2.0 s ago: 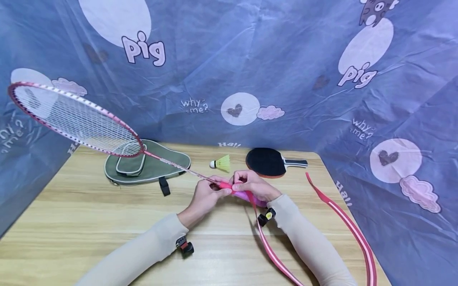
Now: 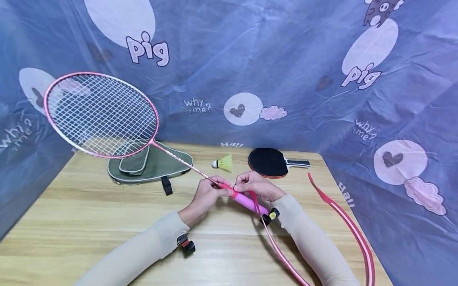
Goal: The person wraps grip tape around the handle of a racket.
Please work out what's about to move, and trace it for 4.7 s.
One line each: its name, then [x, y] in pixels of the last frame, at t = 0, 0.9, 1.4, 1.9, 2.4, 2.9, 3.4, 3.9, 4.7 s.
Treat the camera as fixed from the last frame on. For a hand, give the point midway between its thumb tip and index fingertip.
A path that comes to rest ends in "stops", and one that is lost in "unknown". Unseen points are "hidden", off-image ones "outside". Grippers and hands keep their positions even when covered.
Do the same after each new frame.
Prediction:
pink and white badminton racket: [152, 142] [148, 150] [149, 146] [149, 140] [150, 142] [150, 143] [148, 148] [156, 141] [151, 156]
red grip tape: [278, 251] [280, 238] [280, 238] [277, 240] [280, 243] [287, 235] [287, 236] [288, 236] [289, 233]
right hand: [240, 192] [241, 191] [241, 188] [240, 189] [241, 192] [244, 192] [247, 192] [246, 192] [249, 196]

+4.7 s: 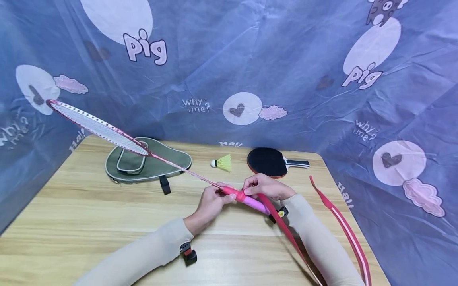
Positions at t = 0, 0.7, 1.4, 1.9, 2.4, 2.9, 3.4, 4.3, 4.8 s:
red grip tape: [288, 233] [280, 233] [276, 237] [278, 237] [285, 234] [288, 233] [291, 235] [281, 246] [280, 246]
left hand: [238, 195] [241, 194] [249, 197] stops

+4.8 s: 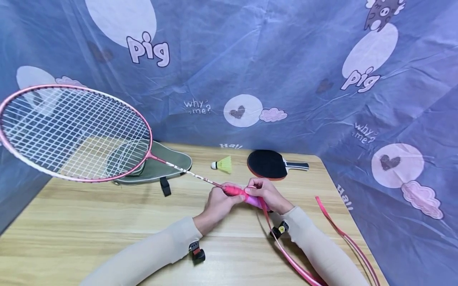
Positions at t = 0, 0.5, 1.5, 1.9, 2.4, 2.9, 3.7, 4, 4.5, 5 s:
pink and white badminton racket: [149, 155] [149, 161] [151, 156] [147, 153] [149, 153] [149, 156] [148, 164] [149, 157] [147, 153] [145, 155]
red grip tape: [280, 246] [284, 241] [282, 239] [277, 238] [283, 237] [287, 236] [284, 238] [282, 237] stops

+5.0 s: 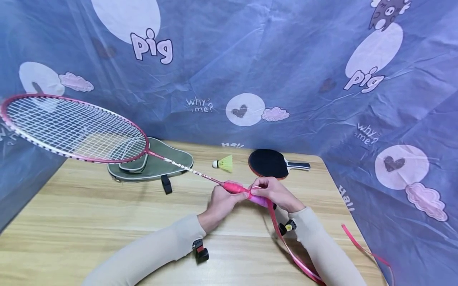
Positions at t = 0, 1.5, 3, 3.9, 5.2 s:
pink and white badminton racket: [147, 151] [147, 164] stops
red grip tape: [281, 238] [289, 236] [289, 233] [290, 230] [287, 229]
left hand: [251, 195] [252, 204] [256, 200] [258, 203] [264, 197]
right hand: [255, 194] [258, 198] [261, 200] [266, 196] [267, 196]

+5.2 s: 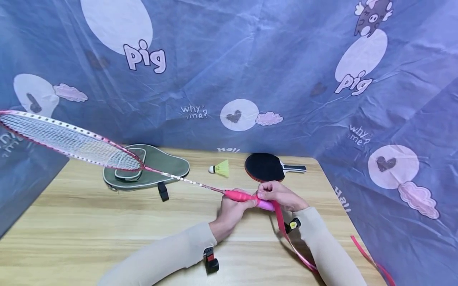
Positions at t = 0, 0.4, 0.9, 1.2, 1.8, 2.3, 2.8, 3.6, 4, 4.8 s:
pink and white badminton racket: [143, 167] [143, 168] [144, 165] [145, 165] [136, 172] [149, 153] [148, 152] [141, 153] [139, 160] [142, 167]
red grip tape: [284, 232] [283, 231] [291, 231] [288, 232] [283, 232] [288, 230] [293, 230] [289, 233] [287, 229] [291, 230]

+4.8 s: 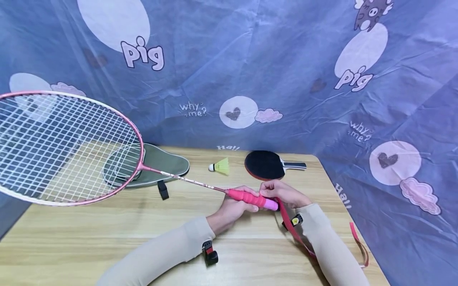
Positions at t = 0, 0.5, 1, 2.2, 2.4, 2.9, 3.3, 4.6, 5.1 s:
pink and white badminton racket: [141, 167] [132, 174] [132, 154] [133, 166] [132, 163] [133, 158] [136, 159] [133, 158] [128, 162]
red grip tape: [290, 227] [285, 227] [280, 224] [278, 217] [276, 214] [273, 214] [281, 214] [274, 211] [271, 212]
left hand: [263, 204] [261, 193] [258, 192] [262, 200] [261, 193] [261, 189] [264, 194] [264, 188] [265, 187]
right hand: [265, 198] [264, 187] [264, 186] [261, 192] [263, 189] [263, 186] [266, 187] [265, 185] [265, 182]

